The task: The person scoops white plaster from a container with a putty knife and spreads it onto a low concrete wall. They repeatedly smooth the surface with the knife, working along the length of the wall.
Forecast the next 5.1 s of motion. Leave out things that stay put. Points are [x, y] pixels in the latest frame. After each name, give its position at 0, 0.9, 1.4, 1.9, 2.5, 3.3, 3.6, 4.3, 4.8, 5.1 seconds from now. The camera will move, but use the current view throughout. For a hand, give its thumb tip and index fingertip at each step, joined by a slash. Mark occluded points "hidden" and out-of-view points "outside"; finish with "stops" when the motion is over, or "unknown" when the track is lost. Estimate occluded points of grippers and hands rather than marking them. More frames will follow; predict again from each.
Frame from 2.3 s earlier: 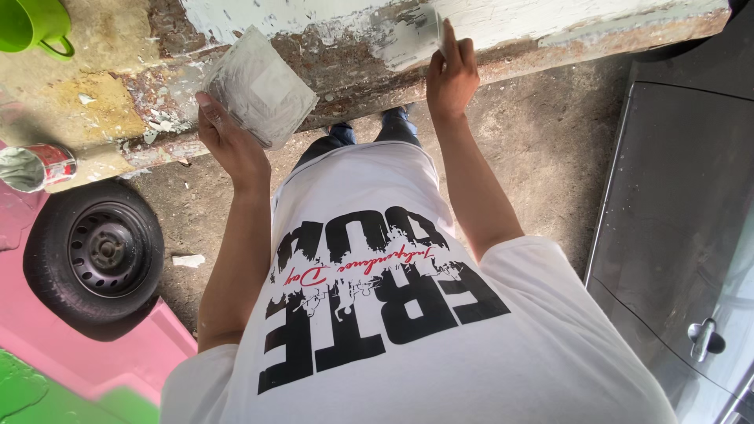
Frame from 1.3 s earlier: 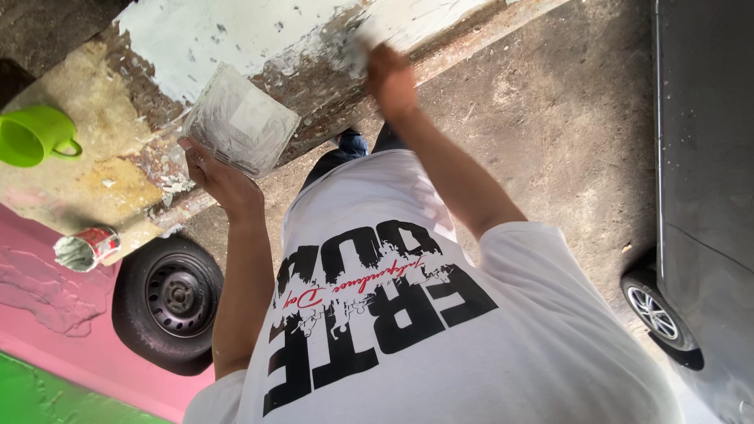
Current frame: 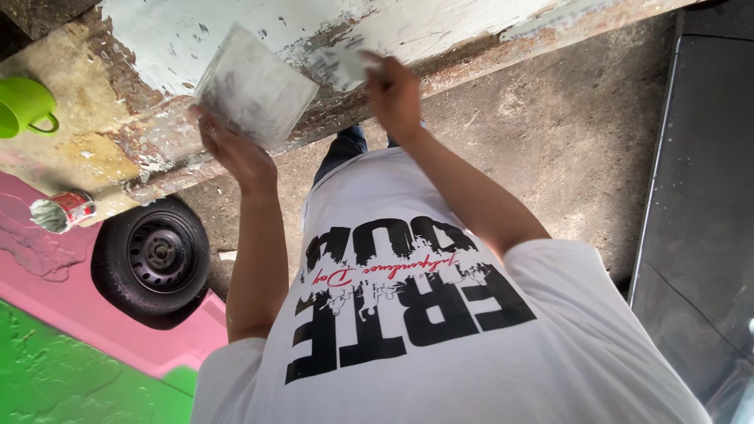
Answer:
square plastic mixing tray: [256, 86] [273, 93] [286, 83] [288, 87] [304, 72] [299, 119] [286, 120] [286, 86] [287, 95] [280, 100]
small flat plaster scraper: [351, 64] [361, 35] [366, 20] [392, 28] [424, 39] [396, 69] [367, 80] [323, 56] [316, 59] [316, 52]
left hand: [196, 116]/[201, 108] [209, 102]/[236, 84] [225, 89]/[224, 85] [227, 93]/[225, 84] [248, 78]/[272, 76] [265, 156]/[268, 143] [265, 164]/[266, 148] [269, 126]/[278, 120] [273, 132]/[278, 131] [276, 129]/[282, 129]
right hand: [370, 72]/[365, 70] outside [388, 43]/[379, 19] unknown

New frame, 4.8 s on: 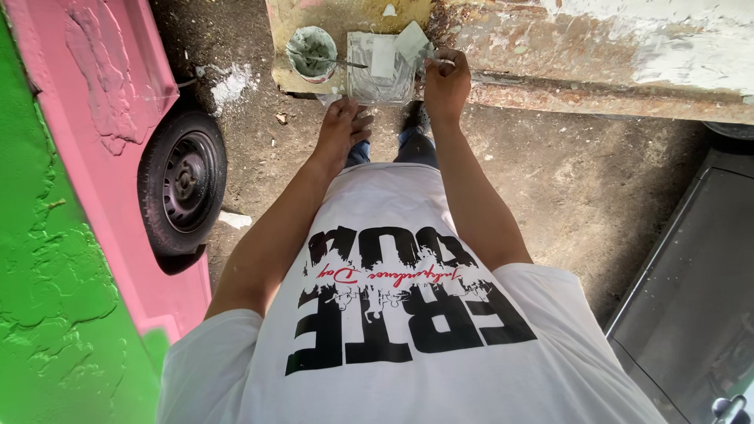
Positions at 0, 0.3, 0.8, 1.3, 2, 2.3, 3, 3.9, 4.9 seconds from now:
square plastic mixing tray: [381, 68] [374, 70] [309, 96] [96, 81] [129, 54] [127, 57] [136, 44] [144, 37] [145, 79]
small flat plaster scraper: [415, 45] [417, 38] [382, 55] [265, 53] stops
green-handled knife: [342, 62] [342, 62] [284, 68] [225, 74] [243, 82] [257, 90] [277, 87] [264, 68] [262, 56]
left hand: [352, 100]/[354, 102] [360, 99]/[363, 101] [298, 128]/[298, 111] [146, 112]/[155, 104] [167, 75]/[173, 70] [164, 76]/[169, 69] [169, 59]/[175, 49] [173, 53]/[183, 41] [154, 60]/[171, 54]
right hand: [429, 63]/[436, 58] [427, 56]/[434, 60] [403, 77]/[409, 61] [246, 81]/[233, 67] [264, 69]/[259, 80] [289, 76]/[275, 86] [310, 84]/[296, 84] [289, 60]/[280, 65] [313, 35]/[304, 47]

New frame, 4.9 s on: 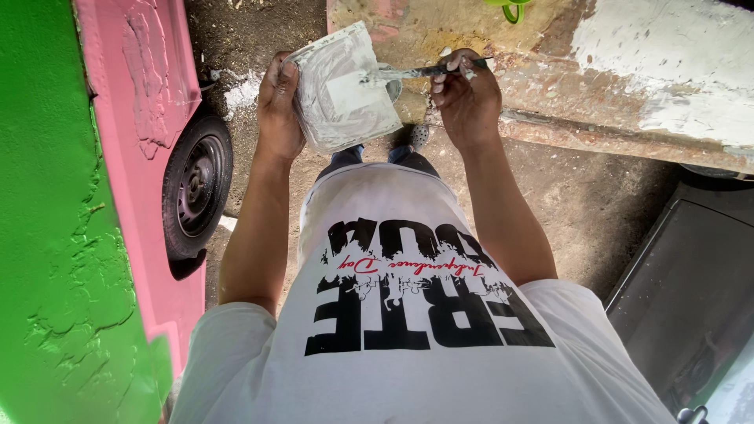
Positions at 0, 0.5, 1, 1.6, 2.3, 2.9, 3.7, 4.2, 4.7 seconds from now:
square plastic mixing tray: [343, 88] [314, 83] [300, 70] [373, 32] [352, 2] stops
red and white plaster can: [392, 85] [392, 85] [392, 85] [392, 85] [389, 78] [390, 105] [429, 100] [448, 92] [400, 103]
green-handled knife: [424, 72] [426, 70] [402, 63] [397, 96] [401, 83] [395, 88] [413, 104] [391, 126] [405, 109]
left hand: [289, 66]/[302, 61] [257, 75]/[266, 68] [256, 90]/[265, 81] [342, 32]/[348, 35] [369, 133]/[342, 70] [367, 140]/[365, 86] [367, 134]/[374, 75] [364, 135]/[369, 73] [365, 130]/[365, 73]
right hand: [469, 55]/[455, 66] [458, 66]/[443, 70] [399, 55]/[400, 58] [398, 99]/[393, 94] [403, 80]/[401, 77] [396, 87]/[390, 81] [432, 107]/[419, 105] [409, 148]/[390, 143] [419, 108]/[409, 107]

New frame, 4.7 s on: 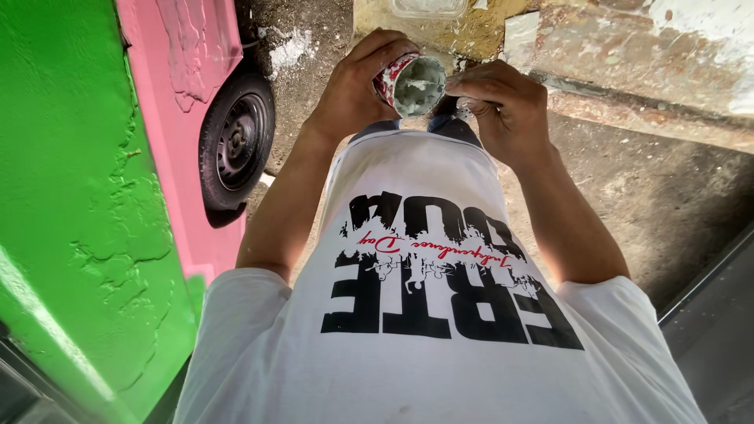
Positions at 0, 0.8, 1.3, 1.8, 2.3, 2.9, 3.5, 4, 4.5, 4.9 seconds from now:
red and white plaster can: [411, 85] [409, 69] [425, 39] [420, 27] [414, 49] [417, 52] [411, 50] [418, 62] [418, 59] [406, 58]
green-handled knife: [448, 90] [452, 60] [459, 92] [454, 74] [475, 54] [468, 61] [486, 48] [476, 57] [462, 64] [487, 57]
left hand: [406, 109]/[411, 46] [404, 90]/[401, 29] [406, 56]/outside [407, 58]/outside [407, 70]/[389, 16] [406, 55]/[389, 14] [410, 58]/[386, 15] [419, 74]/[400, 24] [417, 65]/[396, 20] [414, 68]/[386, 19]
right hand: [464, 89]/[452, 87] [476, 75]/[463, 69] [476, 93]/[460, 86] [484, 71]/[461, 69] [500, 63]/[480, 56] [492, 54]/[468, 59] [507, 51]/[483, 47] [497, 46]/[473, 57] [487, 61]/[478, 62] [522, 52]/[502, 53]

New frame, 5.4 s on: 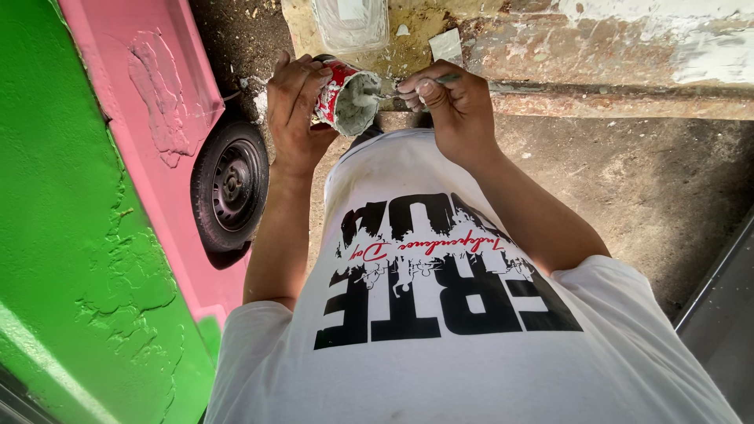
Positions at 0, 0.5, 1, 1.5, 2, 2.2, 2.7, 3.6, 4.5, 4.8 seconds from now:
square plastic mixing tray: [351, 19] [351, 19] [351, 19] [351, 19] [351, 19] [351, 19] [351, 19] [375, 19] [353, 73] [346, 62]
red and white plaster can: [348, 99] [347, 93] [355, 102] [362, 102] [347, 94] [350, 97] [409, 80] stops
green-handled knife: [410, 90] [409, 89] [416, 83] [413, 89] [415, 88] [415, 84] [426, 87] [449, 49] [449, 54] [465, 47]
left hand: [361, 102]/[328, 70] [366, 101]/[321, 65] [369, 108]/[332, 72] [373, 105]/[338, 73] [376, 116]/[333, 68] [376, 125]/[342, 75] [364, 132]/[349, 85] [319, 22]/[328, 21] [303, 47]/[312, 32] [286, 46]/[299, 35]
right hand: [423, 82]/[410, 88] [441, 73]/[420, 82] [430, 79]/[416, 84] [436, 73]/[421, 84] [444, 87]/[441, 84] [451, 76]/[440, 79] [458, 89]/[448, 84] [482, 60]/[476, 58] [478, 53]/[480, 49] [507, 49]/[500, 45]

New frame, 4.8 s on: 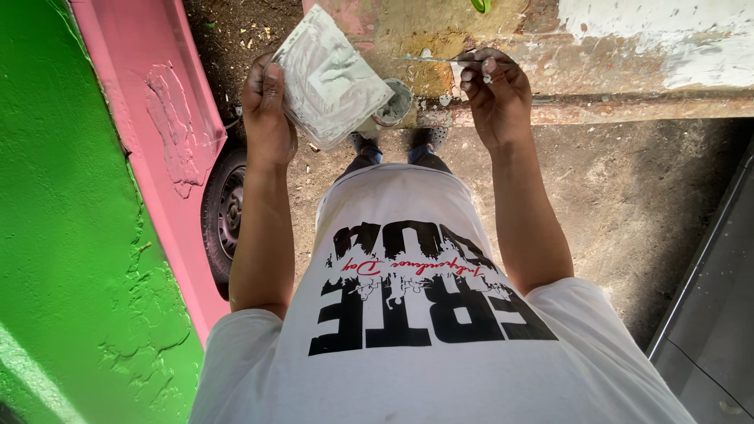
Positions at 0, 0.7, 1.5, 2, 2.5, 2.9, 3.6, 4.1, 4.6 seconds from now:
square plastic mixing tray: [330, 78] [340, 71] [404, 9] [405, 13] [395, 10] [386, 5] [386, 12] [362, 33] [369, 25]
green-handled knife: [448, 61] [455, 76] outside [466, 13] outside outside [459, 4] [428, 34] outside
left hand: [275, 67]/[288, 56] [282, 61]/[294, 51] [337, 10]/[351, 5] [334, 12]/[349, 6] [323, 13]/[336, 1] [316, 11]/[332, 7] [325, 12]/[337, 4] [302, 33]/[317, 28] [309, 23]/[329, 25]
right hand: [487, 61]/[481, 58] [486, 69]/[479, 69] outside [496, 14]/[488, 11] outside outside [487, 2]/[479, 3] [464, 23]/[455, 24] outside

